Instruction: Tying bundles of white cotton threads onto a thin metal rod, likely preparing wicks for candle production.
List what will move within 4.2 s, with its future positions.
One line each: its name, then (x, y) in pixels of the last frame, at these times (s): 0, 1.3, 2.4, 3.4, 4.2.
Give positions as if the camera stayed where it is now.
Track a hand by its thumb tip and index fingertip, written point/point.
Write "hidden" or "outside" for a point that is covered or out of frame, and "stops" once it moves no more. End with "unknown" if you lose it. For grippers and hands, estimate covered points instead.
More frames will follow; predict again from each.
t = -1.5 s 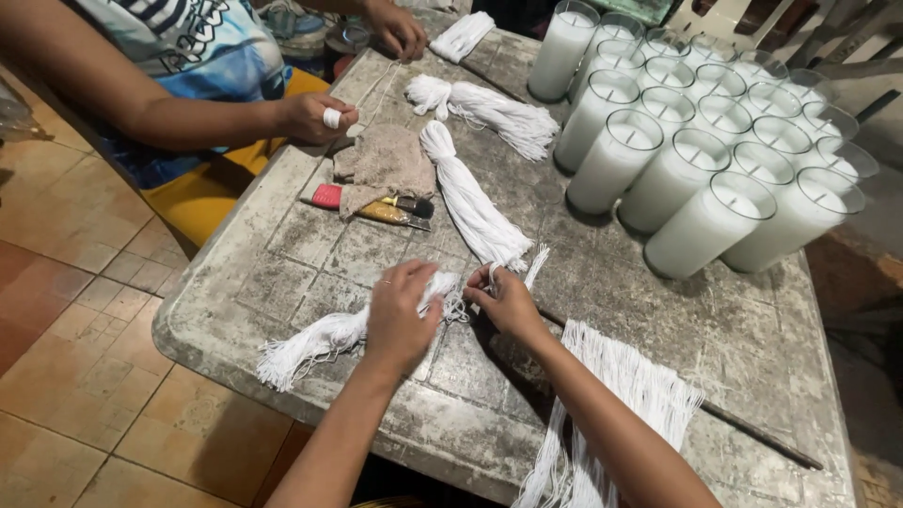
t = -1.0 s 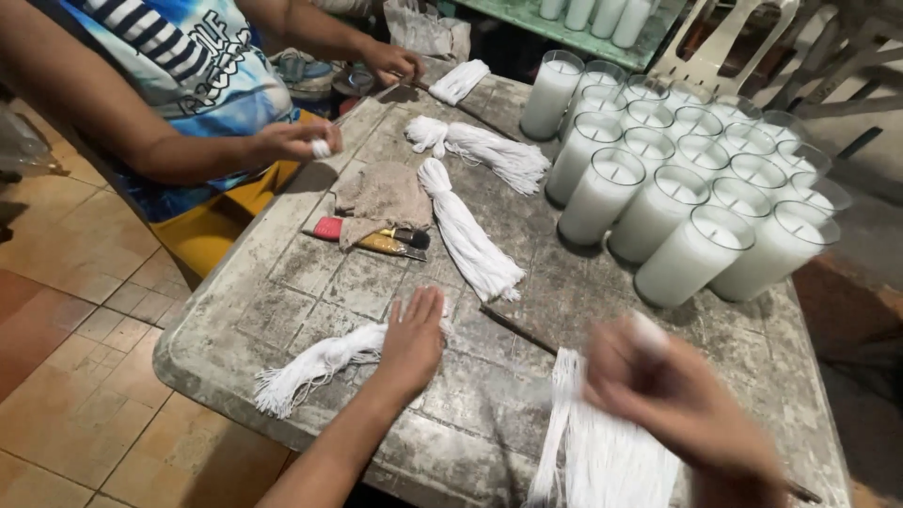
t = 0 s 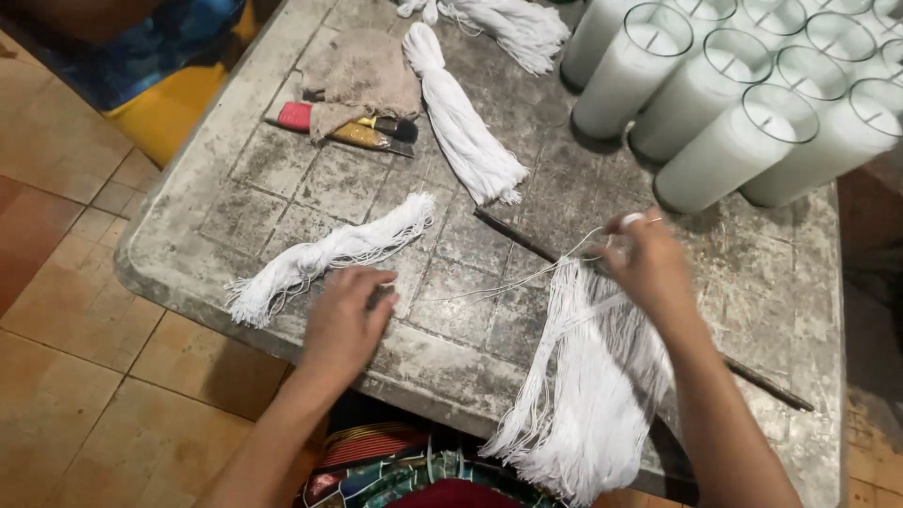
thin bunch of white wick threads: (600, 303) (515, 268) (541, 262) (481, 347) (567, 277)
left hand: (396, 305)/(400, 286) (465, 260)/(487, 250) (485, 288)/(491, 287) (547, 307)/(552, 295) (572, 296)/(572, 278)
right hand: (593, 254)/(602, 236) (467, 277)/(473, 288) (496, 288)/(494, 274) (552, 300)/(559, 292) (564, 272)/(569, 266)

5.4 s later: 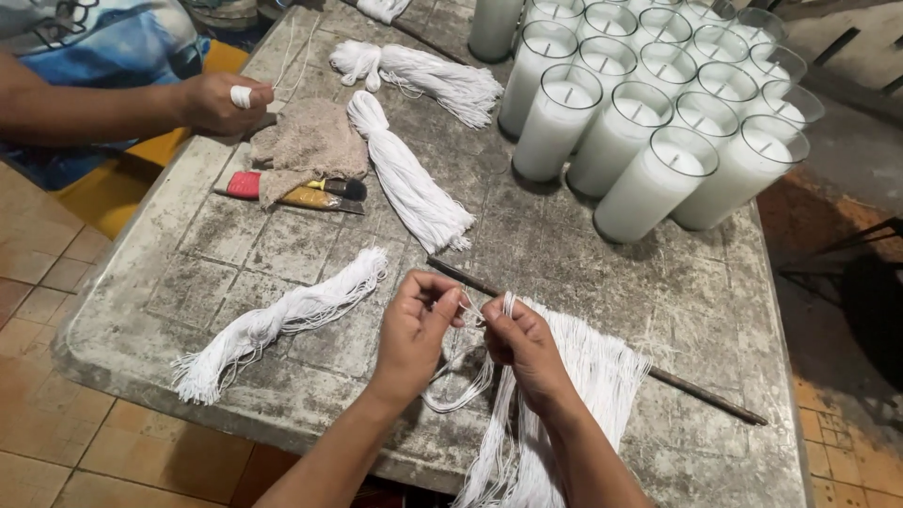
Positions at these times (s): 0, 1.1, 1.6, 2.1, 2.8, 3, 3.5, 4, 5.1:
thin bunch of white wick threads: (477, 378) (486, 370) (490, 367) (489, 364) (487, 355) (490, 355) (481, 371) stops
left hand: (452, 293)/(452, 292) (493, 313)/(498, 299) (494, 313)/(502, 305) (472, 300)/(478, 304) (495, 294)/(490, 291) (493, 292)/(481, 295) (475, 284)/(467, 271) (485, 302)/(479, 283) (484, 321)/(477, 296)
right hand: (489, 307)/(485, 320) (494, 303)/(482, 298) (500, 303)/(494, 290) (521, 294)/(513, 296) (517, 286)/(511, 290) (524, 284)/(517, 287) (496, 302)/(496, 307) (490, 308)/(485, 300) (477, 320)/(457, 310)

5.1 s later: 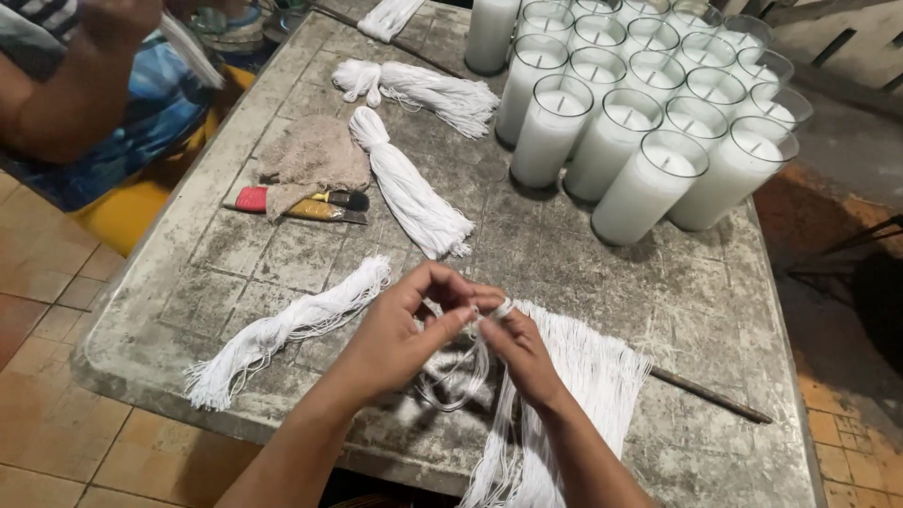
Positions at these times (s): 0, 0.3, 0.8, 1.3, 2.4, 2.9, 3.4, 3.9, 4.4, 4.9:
thin bunch of white wick threads: (478, 364) (470, 361) (484, 351) (478, 355) (444, 331) (447, 333) (453, 329) (458, 334) (438, 356) (442, 358)
left hand: (479, 316)/(473, 294) (455, 296)/(452, 271) (486, 313)/(491, 326) (475, 304)/(482, 305) (432, 331)/(442, 350) (388, 333)/(376, 295) (439, 347)/(444, 379) (449, 343)/(442, 329) (441, 339)/(445, 336) (443, 350)/(446, 350)
right hand: (475, 318)/(455, 309) (491, 300)/(471, 294) (506, 295)/(488, 294) (473, 311)/(474, 285) (457, 290)/(440, 316) (502, 276)/(468, 258) (510, 282)/(468, 249) (504, 300)/(445, 279) (458, 329)/(448, 291) (459, 331)/(482, 263)

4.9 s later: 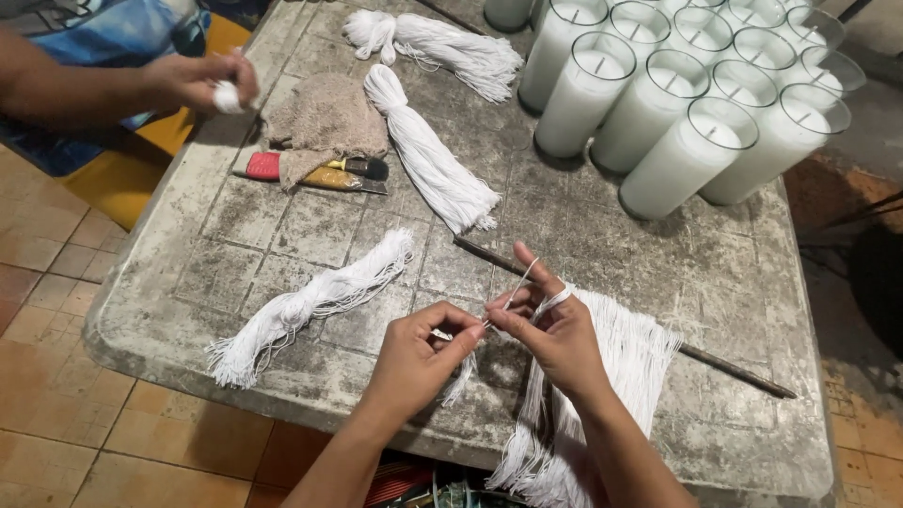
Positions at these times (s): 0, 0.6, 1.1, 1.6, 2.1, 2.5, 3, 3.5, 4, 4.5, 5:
thin bunch of white wick threads: (477, 346) (471, 339) (486, 332) (568, 410) (502, 409) (479, 322) (449, 355) (449, 357) (556, 304) (541, 322) (531, 324)
left hand: (478, 338)/(480, 338) (418, 296)/(427, 319) (368, 272)/(382, 283) (427, 340)/(427, 369) (361, 265)/(373, 293) (353, 254)/(363, 283) (361, 265)/(369, 291) (355, 267)/(363, 293) (425, 309)/(417, 299) (511, 311)/(510, 341) (496, 342)/(490, 371)
right hand: (495, 318)/(518, 245) (490, 343)/(487, 329) (526, 339)/(521, 345) (640, 433)/(662, 458) (486, 430)/(457, 439) (472, 324)/(462, 313) (447, 339)/(431, 326) (450, 333)/(442, 329) (591, 276)/(584, 287) (608, 261)/(592, 267) (586, 266)/(577, 258)

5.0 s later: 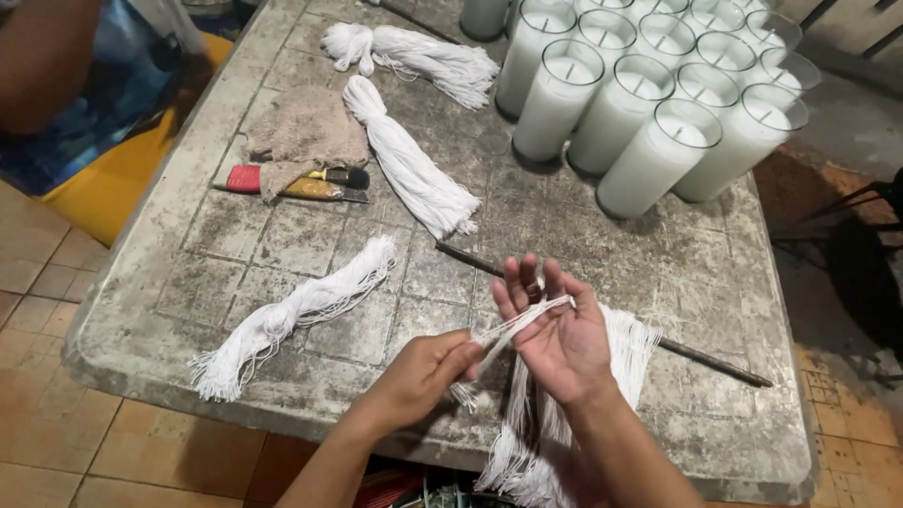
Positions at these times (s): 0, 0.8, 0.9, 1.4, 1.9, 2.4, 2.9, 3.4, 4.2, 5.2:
twisted bundle of white threads: (298, 308) (298, 308) (273, 316) (280, 314) (276, 315) (274, 322) (265, 307) stops
thin bunch of white wick threads: (508, 330) (477, 287) (530, 276) (462, 262) (434, 250) (495, 239) (557, 343) (549, 297) (494, 326) (447, 297)
left hand: (475, 349)/(471, 378) (408, 292)/(416, 302) (384, 263)/(368, 252) (375, 262)/(380, 263) (382, 275)/(382, 273) (378, 274)/(377, 269) (395, 274)/(403, 244) (381, 360)/(386, 366) (375, 366)/(369, 367) outside
right hand: (559, 270)/(550, 263) (628, 232)/(620, 255) (686, 229)/(678, 263) (418, 274)/(422, 258) (389, 274)/(395, 264) (448, 254)/(450, 251) (494, 372)/(504, 364) (569, 261)/(576, 256) (403, 355)/(408, 343) (399, 341)/(405, 333)

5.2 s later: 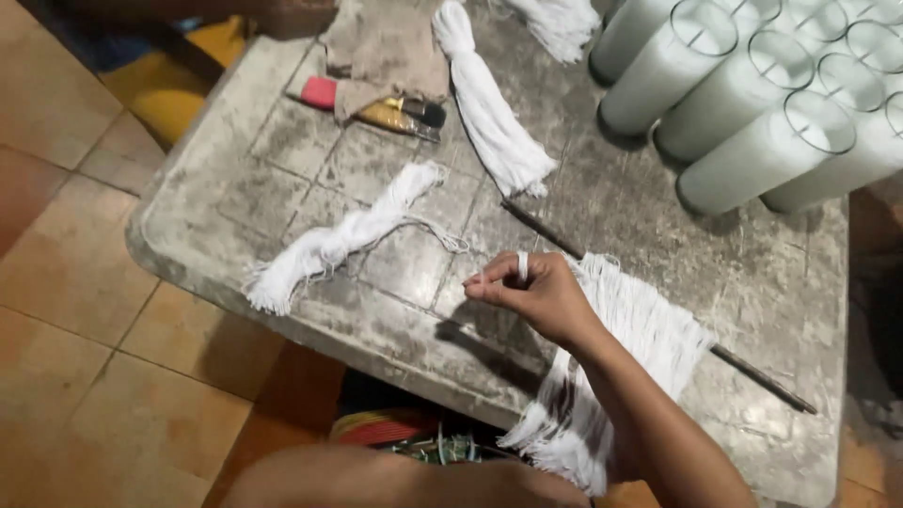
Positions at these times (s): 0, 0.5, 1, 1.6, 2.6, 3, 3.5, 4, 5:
thin bunch of white wick threads: (523, 267) (527, 278) (536, 282) (643, 263) (510, 296) (598, 267) (535, 335) (532, 335) (543, 333)
right hand: (467, 302)/(473, 295) (474, 310)/(479, 302) (488, 309)/(494, 303) (613, 260)/(625, 259) (534, 291)/(536, 279) (548, 267)/(551, 261) (547, 278)/(545, 278) (560, 266)/(541, 274) (517, 281)/(525, 271)

